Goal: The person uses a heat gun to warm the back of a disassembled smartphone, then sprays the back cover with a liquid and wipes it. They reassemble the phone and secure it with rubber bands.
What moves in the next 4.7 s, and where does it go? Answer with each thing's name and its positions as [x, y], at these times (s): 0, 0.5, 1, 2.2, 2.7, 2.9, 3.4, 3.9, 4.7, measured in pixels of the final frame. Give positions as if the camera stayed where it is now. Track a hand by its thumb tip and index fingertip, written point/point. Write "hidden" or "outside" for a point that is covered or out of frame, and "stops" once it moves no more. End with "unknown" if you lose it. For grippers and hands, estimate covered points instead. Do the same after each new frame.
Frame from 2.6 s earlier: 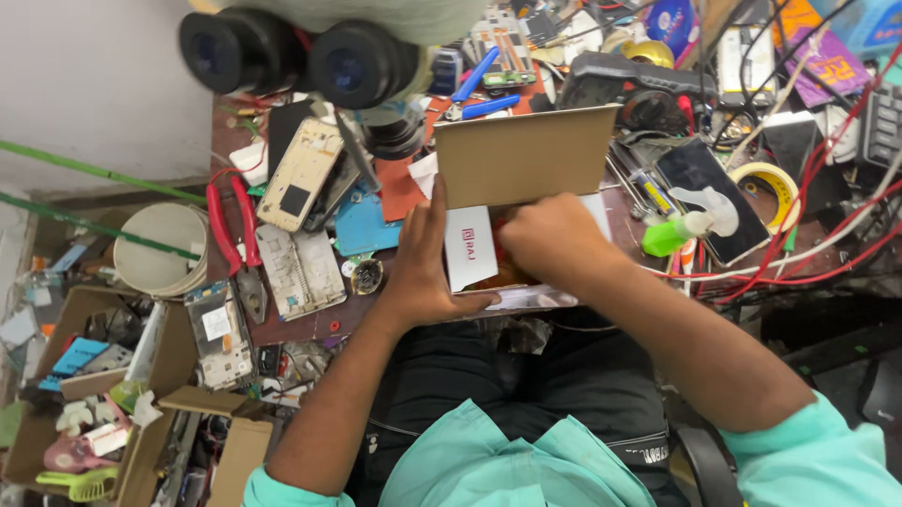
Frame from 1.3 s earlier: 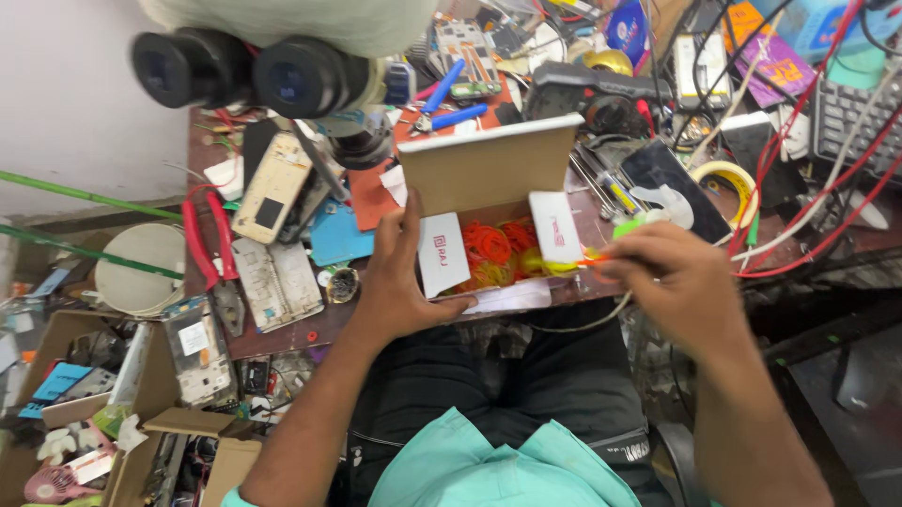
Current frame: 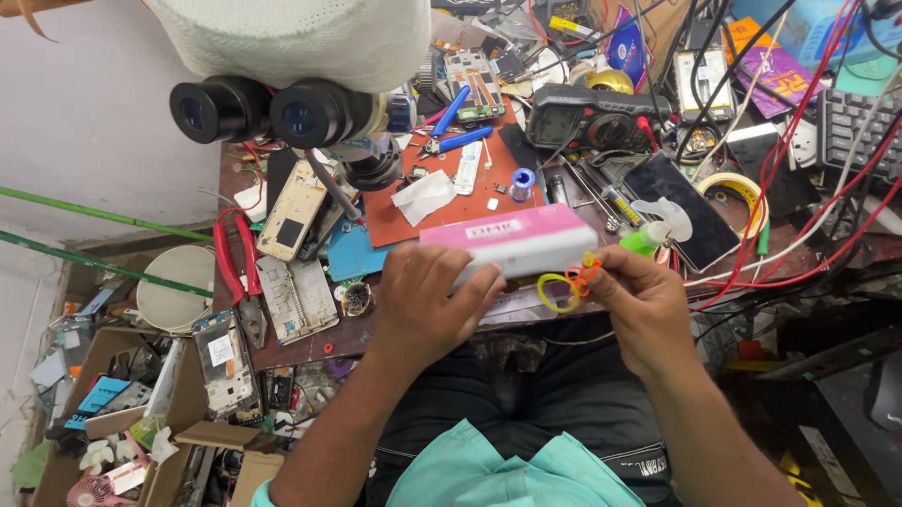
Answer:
pink and white cardboard box: [510, 253] [507, 248] [509, 250] [509, 255] [521, 257] [526, 253] [522, 248] [513, 293] [144, 159]
yellow rubber band: [581, 275] [555, 260] [601, 235] [571, 256] [665, 313] [673, 302] [662, 293] [681, 295] [530, 304]
orange rubber band: [581, 282] [555, 271] [597, 255] [577, 258] [679, 323] [684, 309] [673, 303] [698, 305] [533, 309]
small bunch of orange and yellow rubber bands: [575, 282] [551, 274] [598, 246] [574, 257] [672, 317] [679, 305] [667, 298] [693, 301] [531, 307]
left hand: [495, 289]/[489, 270] [530, 293]/[532, 270] [506, 275]/[500, 266] [488, 273]/[490, 258] [521, 300]/[529, 212] [519, 303]/[529, 237] [532, 296]/[552, 248] [480, 354]/[537, 279] [179, 175]/[96, 131]
right hand: [595, 274]/[588, 261] [568, 270]/[561, 261] [604, 244]/[598, 237] [588, 259]/[588, 241] [704, 314]/[690, 294] [699, 304]/[695, 286] [686, 296]/[686, 280] [694, 298]/[691, 290] [548, 306]/[539, 295]

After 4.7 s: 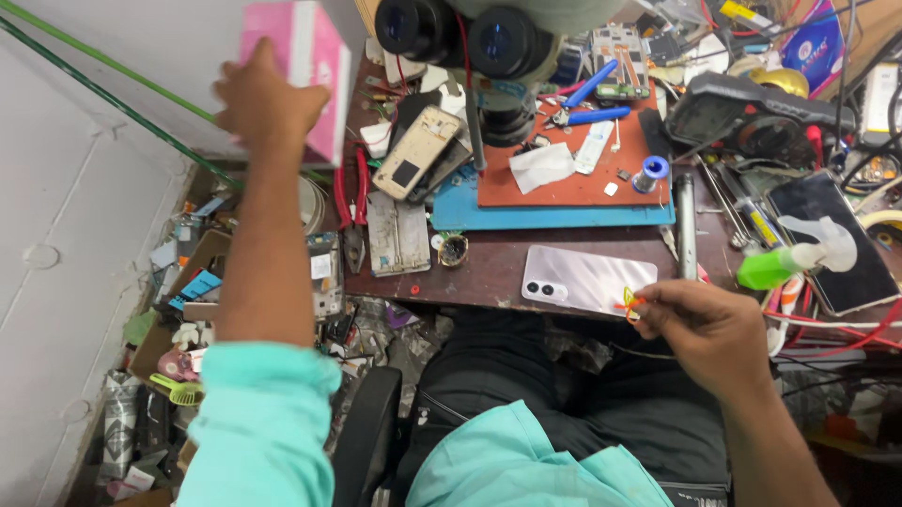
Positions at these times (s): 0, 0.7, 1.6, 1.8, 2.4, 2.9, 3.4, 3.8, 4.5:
pink and white cardboard box: [296, 77] [368, 63] [354, 80] stops
yellow rubber band: [629, 300] [604, 295] [600, 287] [583, 247] hidden hidden hidden [586, 237] [586, 264]
orange rubber band: [631, 306] [605, 310] [605, 280] [573, 244] [559, 138] stops
small bunch of orange and yellow rubber bands: [630, 303] [605, 306] [601, 284] [577, 245] [562, 136] stops
beige phone back housing: [417, 152] [417, 152] [417, 152] [417, 152] [419, 143] [429, 130] [438, 103] [434, 106] hidden
left hand: [321, 98]/[265, 44] [393, 52]/[343, 4] [591, 279]/[591, 276] [559, 232]/[561, 234] [417, 155]/[375, 135] [449, 140]/[384, 104] [470, 87]/[409, 52] [452, 113]/[401, 59] [575, 276]/[561, 246]
right hand: [648, 307]/[641, 293] [622, 307]/[617, 294] [612, 290]/[605, 282] [605, 246]/[602, 237] [514, 198]/[519, 180] [535, 223]/[541, 214] [559, 226]/[565, 215] [606, 227]/[618, 223] [606, 265]/[610, 263]

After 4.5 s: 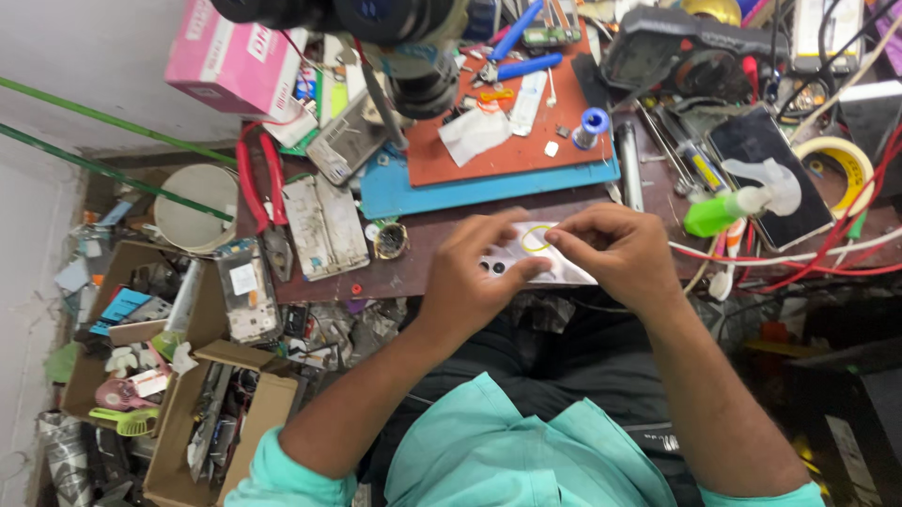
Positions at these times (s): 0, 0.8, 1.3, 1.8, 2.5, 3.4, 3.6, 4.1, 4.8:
silver-lilac smartphone: [536, 255] [541, 255] [535, 248] [540, 276] [537, 325] [530, 277] [530, 274] [550, 299] [542, 297]
yellow rubber band: [537, 238] [637, 246] [627, 277] [603, 308] [602, 351] [618, 302] [618, 297] [590, 310] [547, 291]
left hand: [527, 254]/[509, 223] [578, 302]/[567, 245] [575, 284]/[568, 226] [596, 304]/[578, 239] [564, 272]/[559, 264] [562, 310]/[580, 211] [576, 326]/[579, 214] [607, 382]/[571, 221] [548, 269]/[552, 257]
right hand: [558, 236]/[561, 233] [643, 258]/[615, 251] [605, 275]/[613, 247] [584, 312]/[586, 289] [567, 365]/[582, 313] [575, 325]/[615, 265] [561, 328]/[614, 252] [564, 340]/[587, 281] [551, 330]/[561, 319]

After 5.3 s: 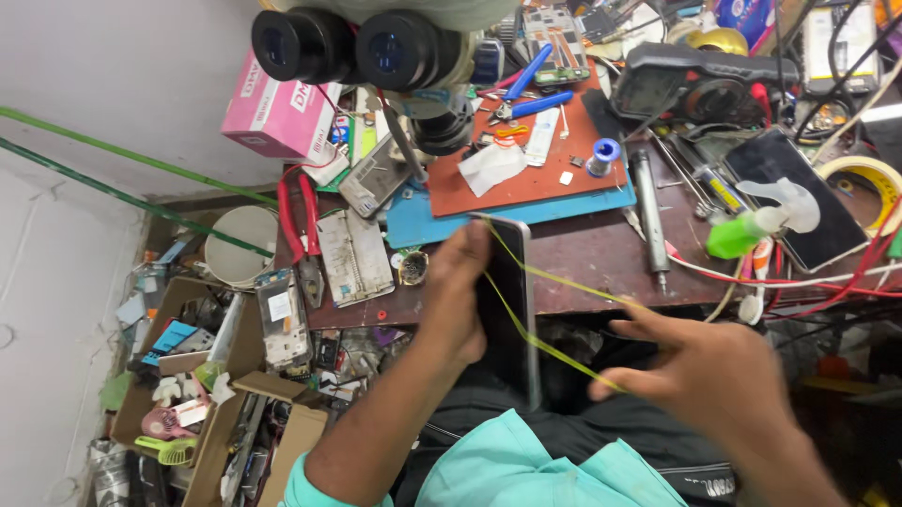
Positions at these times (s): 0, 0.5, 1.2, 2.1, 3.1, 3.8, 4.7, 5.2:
silver-lilac smartphone: [507, 307] [545, 336] [519, 296] [501, 326] [510, 290] [503, 273] [514, 261] [514, 273]
yellow rubber band: [543, 313] [557, 345] [563, 308] [507, 346] [518, 311] [505, 258] [518, 246] [519, 266]
orange rubber band: [507, 135] [507, 135] [507, 135] [507, 135] [507, 135] [501, 127] [539, 156] [517, 204]
left hand: [476, 227]/[497, 229] [578, 326]/[577, 236] [533, 297]/[524, 277] [510, 373]/[525, 268] [512, 254]/[490, 230] [474, 210]/[493, 238] [492, 193]/[504, 196] [504, 204]/[515, 212]
right hand: [595, 382]/[627, 302] [545, 370]/[546, 334] [631, 380]/[684, 301] [527, 421]/[537, 342] [547, 352]/[538, 326] [510, 134]/[519, 128] [545, 149]/[555, 144] [524, 217]/[520, 227]

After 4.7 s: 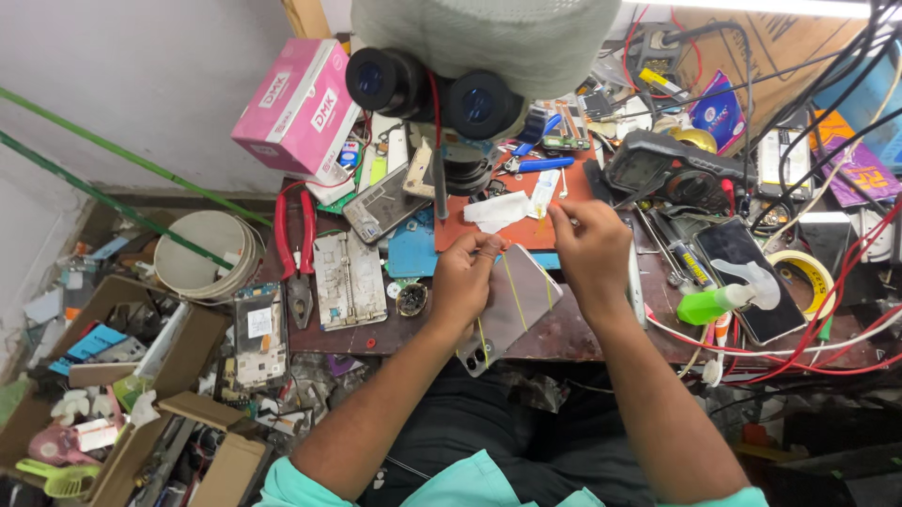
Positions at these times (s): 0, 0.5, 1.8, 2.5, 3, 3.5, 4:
silver-lilac smartphone: [507, 307] [508, 318] [495, 404] [533, 390] [512, 336] [493, 331] [519, 347]
yellow rubber band: [513, 293] [514, 312] [512, 416] [543, 389] [507, 339] [501, 335] [526, 336]
orange rubber band: [547, 214] [521, 254] [566, 344] [626, 365] [552, 339] [543, 348] [558, 329]
left hand: [495, 240]/[504, 245] [507, 252]/[514, 260] [544, 395]/[546, 328] [522, 422]/[587, 346] [542, 379]/[532, 302] [514, 372]/[489, 289] [509, 333]/[536, 294]
right hand: [551, 208]/[559, 205] [522, 266]/[515, 275] [553, 411]/[549, 349] [587, 444]/[613, 326] [543, 415]/[552, 392] [517, 408]/[565, 406] [560, 385]/[607, 385]

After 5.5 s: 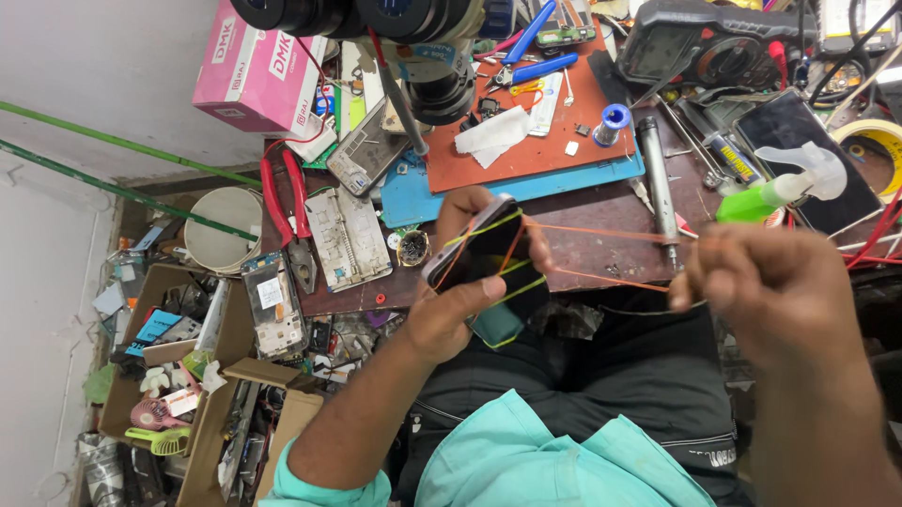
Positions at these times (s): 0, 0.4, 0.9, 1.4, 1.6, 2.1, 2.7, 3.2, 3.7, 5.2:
silver-lilac smartphone: [493, 272] [408, 280] [434, 282] [508, 242] [502, 245] [527, 267] [555, 271] [635, 203] [636, 205] [614, 90]
yellow rubber band: [505, 272] [412, 282] [441, 282] [498, 228] [494, 223] [528, 243] [553, 243] [631, 192] [633, 199] [613, 90]
orange rubber band: [578, 251] [409, 280] [430, 276] [504, 238] [499, 241] [534, 276] [563, 276] [632, 210] [636, 205] [614, 82]
red-orange work mat: [524, 127] [524, 127] [524, 127] [524, 127] [524, 127] [524, 127] [524, 127] [524, 127] [516, 120] [498, 116]
left hand: [496, 285]/[496, 201] [357, 285]/[376, 227] [371, 270]/[371, 207] [555, 287]/[456, 186] [511, 252]/[449, 180] [498, 241]/[483, 182] [542, 254]/[508, 195] [439, 211]/[419, 192] [451, 173]/[428, 191] [482, 173]/[469, 170]
right hand: [715, 281]/[754, 300] [488, 395]/[499, 324] [515, 374]/[520, 305] [596, 314]/[596, 266] [588, 323]/[589, 275] [595, 266]/[544, 262] [649, 231]/[542, 252] [687, 180]/[589, 195] [685, 190]/[585, 197] [673, 47]/[570, 91]

